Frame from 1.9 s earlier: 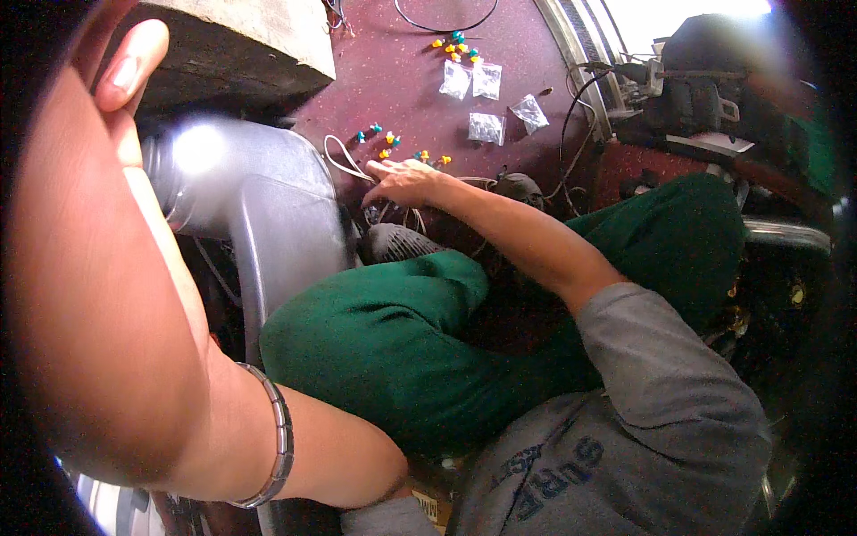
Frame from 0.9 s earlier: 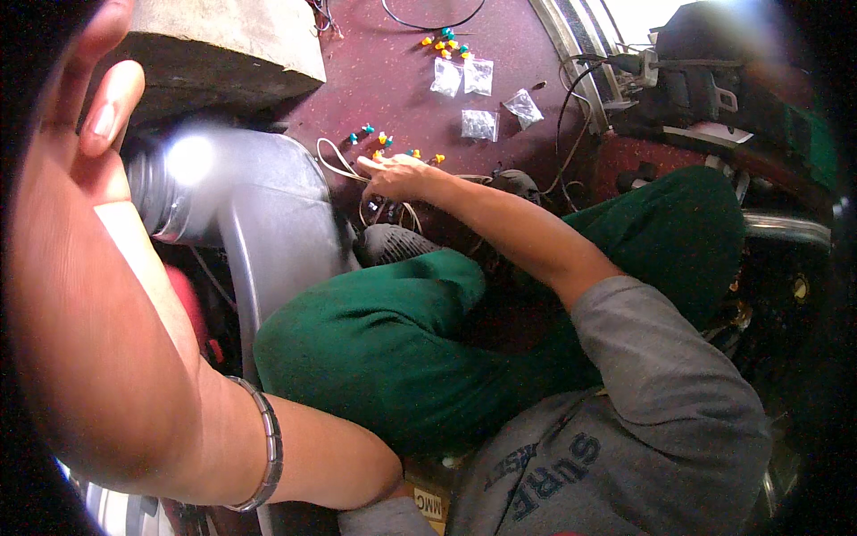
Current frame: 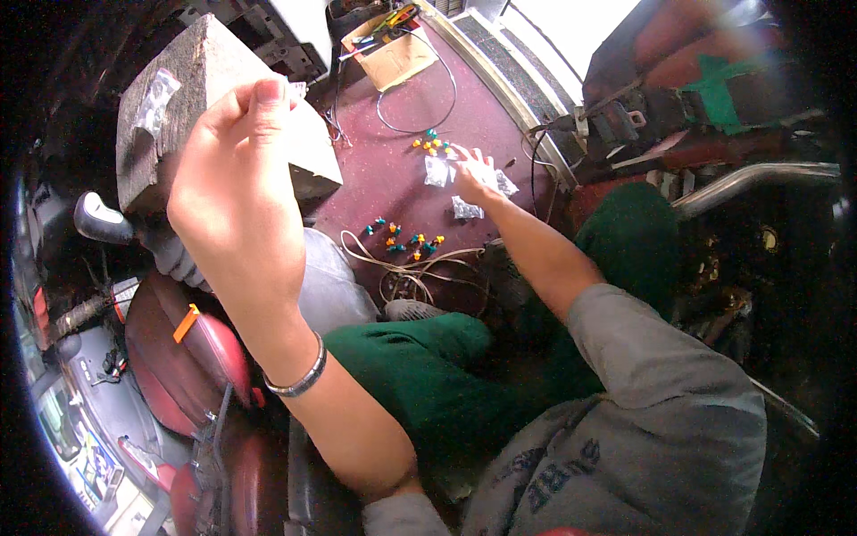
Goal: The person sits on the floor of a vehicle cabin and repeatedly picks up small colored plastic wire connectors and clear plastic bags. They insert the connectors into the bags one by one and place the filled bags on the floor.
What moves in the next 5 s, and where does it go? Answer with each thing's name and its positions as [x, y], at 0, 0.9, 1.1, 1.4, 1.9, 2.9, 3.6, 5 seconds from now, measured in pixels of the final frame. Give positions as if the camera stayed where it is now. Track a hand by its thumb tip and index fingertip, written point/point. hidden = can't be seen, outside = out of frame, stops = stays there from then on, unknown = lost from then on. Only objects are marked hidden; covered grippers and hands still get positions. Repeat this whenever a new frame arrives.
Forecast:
teal plastic connector: hidden hidden hidden hidden hidden [270, 86] [279, 81] [287, 82]
left hand: [270, 90]/[271, 93] [262, 93]/[267, 95] [262, 90]/[269, 89] [259, 84]/[266, 84] [267, 81]/[273, 86] [261, 87]/[260, 83] [273, 87]/[263, 77] [285, 104]/[264, 86]
right hand: [453, 183]/[444, 156] [443, 174]/[434, 143] [445, 176]/[434, 144] [442, 176]/[430, 147] [451, 141]/[438, 139] [413, 286]/[416, 274] [409, 309]/[419, 304] [422, 297]/[414, 280]

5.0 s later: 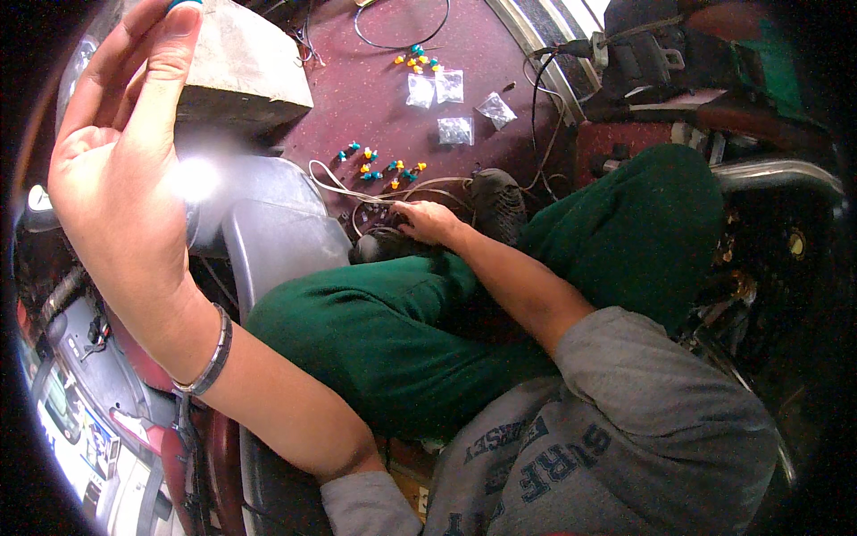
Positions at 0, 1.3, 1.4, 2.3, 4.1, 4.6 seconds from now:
teal plastic connector: [185, 3] outside outside outside hidden hidden
left hand: [176, 29]/[163, 16] outside outside outside [334, 93]/[311, 70] [276, 68]/[261, 45]
right hand: [402, 229]/[394, 210] outside outside outside [429, 172]/[415, 164] [380, 27]/[376, 17]

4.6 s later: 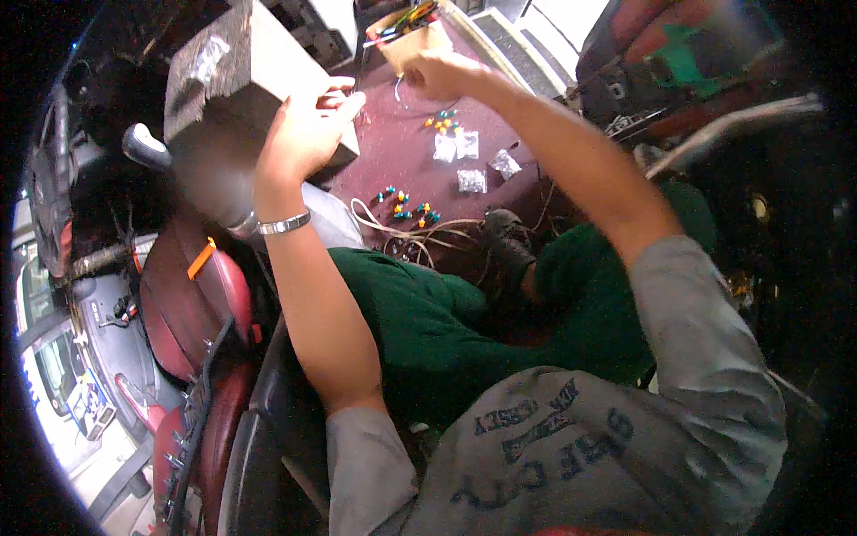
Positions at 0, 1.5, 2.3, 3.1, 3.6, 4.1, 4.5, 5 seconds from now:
yellow plastic connector: hidden [383, 27] [361, 44] [321, 36] [329, 44] [329, 37] [330, 31] [371, 37]
left hand: [358, 101]/[345, 87] [379, 49]/[369, 39] [350, 44]/[372, 33] [304, 40]/[312, 34] [325, 46]/[347, 31] [304, 31]/[323, 38] [348, 42]/[333, 22] [382, 45]/[367, 24]
right hand: [417, 90]/[415, 83] [403, 40]/[404, 29] [437, 19]/[434, 21] [412, 257]/[404, 250] [490, 144]/[491, 142] [490, 154]/[492, 150] [446, 174]/[442, 167] [470, 171]/[468, 166]

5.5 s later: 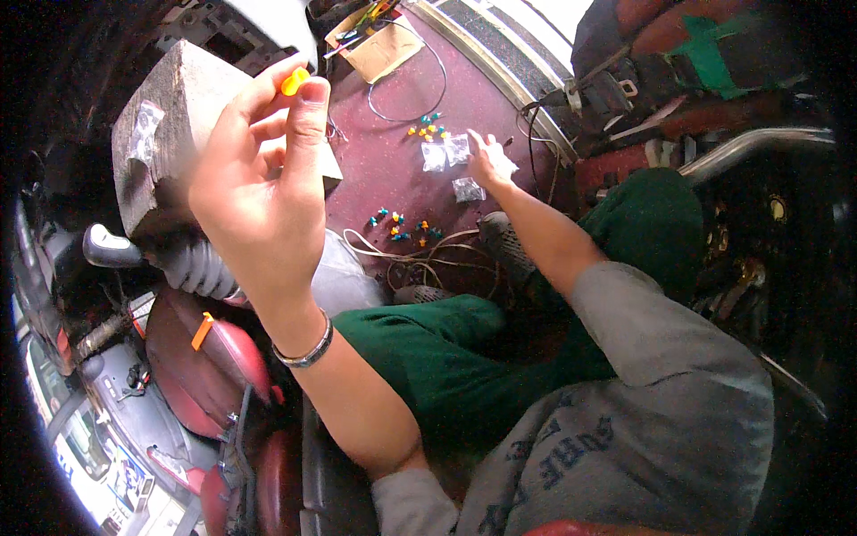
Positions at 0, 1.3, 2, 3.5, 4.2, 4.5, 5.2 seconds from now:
yellow plastic connector: [295, 82] [370, 116] [338, 115] [345, 121] [330, 115] [321, 119] [309, 118]
clear plastic bag of small bulbs: [458, 149] [423, 79] [418, 55] [447, 88] [440, 66] [446, 63] [469, 36]
left hand: [321, 88]/[300, 66] [458, 93]/[393, 111] [466, 105]/[375, 123] [442, 80]/[382, 127] [419, 82]/[355, 123] [417, 92]/[344, 128] [414, 78]/[340, 119]
right hand: [467, 155]/[468, 140] [505, 10]/outside [543, 15]/outside [495, 78]/[483, 60] [482, 78]/[469, 61] [489, 78]/[475, 54] [487, 53]/[473, 22]

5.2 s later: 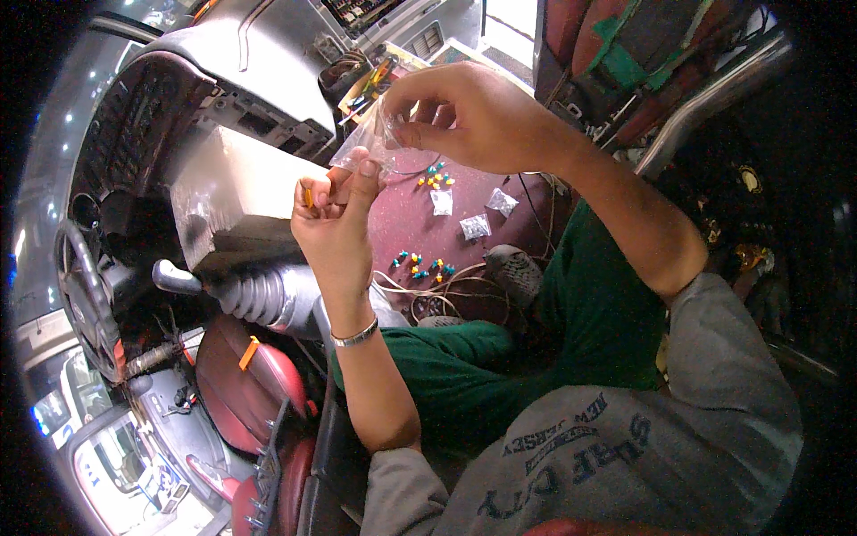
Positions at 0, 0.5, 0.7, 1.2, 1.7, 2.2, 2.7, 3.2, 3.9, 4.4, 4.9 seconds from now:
yellow plastic connector: [308, 197] [297, 200] [293, 202] [297, 200] [323, 168] [344, 142] [366, 157] [395, 172] [381, 159] [372, 169] [378, 171]
clear plastic bag of small bulbs: [366, 145] [352, 137] [344, 140] [350, 142] [449, 166] [484, 223] stops
tiny clear bulb: hidden hidden [406, 70] hidden hidden hidden hidden [427, 104] [400, 137] [387, 150] [380, 155]
left hand: [366, 163]/[327, 195] [344, 162]/[321, 201] [334, 168]/[320, 199] [345, 163]/[322, 198] [339, 146]/[347, 149] [355, 141]/[363, 141] [383, 164]/[368, 149] [412, 178]/[395, 150] [394, 172]/[379, 155] [380, 177]/[355, 159] [386, 178]/[361, 161]
right hand: [400, 138]/[390, 118] [391, 110]/[389, 96] [409, 73]/[398, 76] [390, 85]/[398, 114] [458, 163]/[458, 156] [486, 149]/[486, 146] [438, 162]/[423, 152] [415, 118]/[422, 91] [411, 144]/[404, 136] [407, 150]/[400, 141] [408, 162]/[397, 153]

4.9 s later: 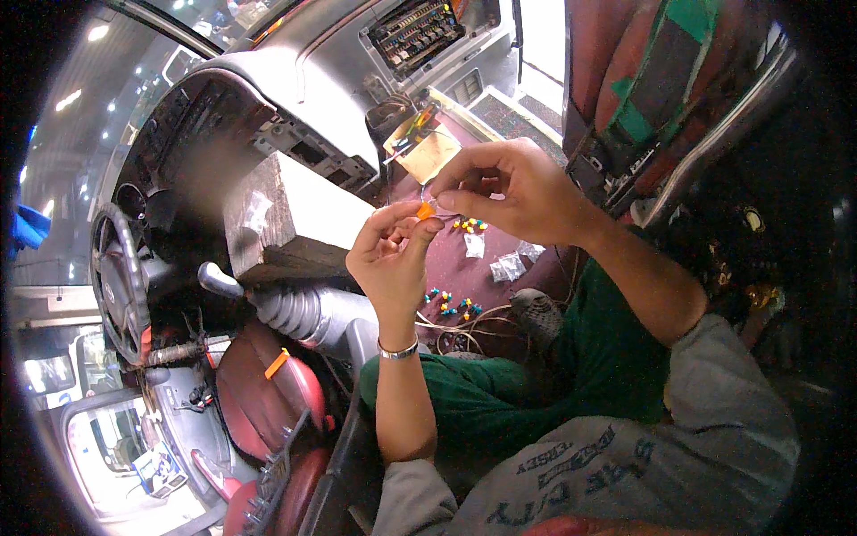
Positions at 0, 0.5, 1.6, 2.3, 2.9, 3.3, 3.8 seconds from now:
right hand: [451, 205]/[442, 197] [449, 202]/[446, 191] [441, 207]/[440, 201] [435, 207]/[434, 197] [442, 202]/[445, 198] [438, 208]/[443, 206] [436, 213]/[435, 216]

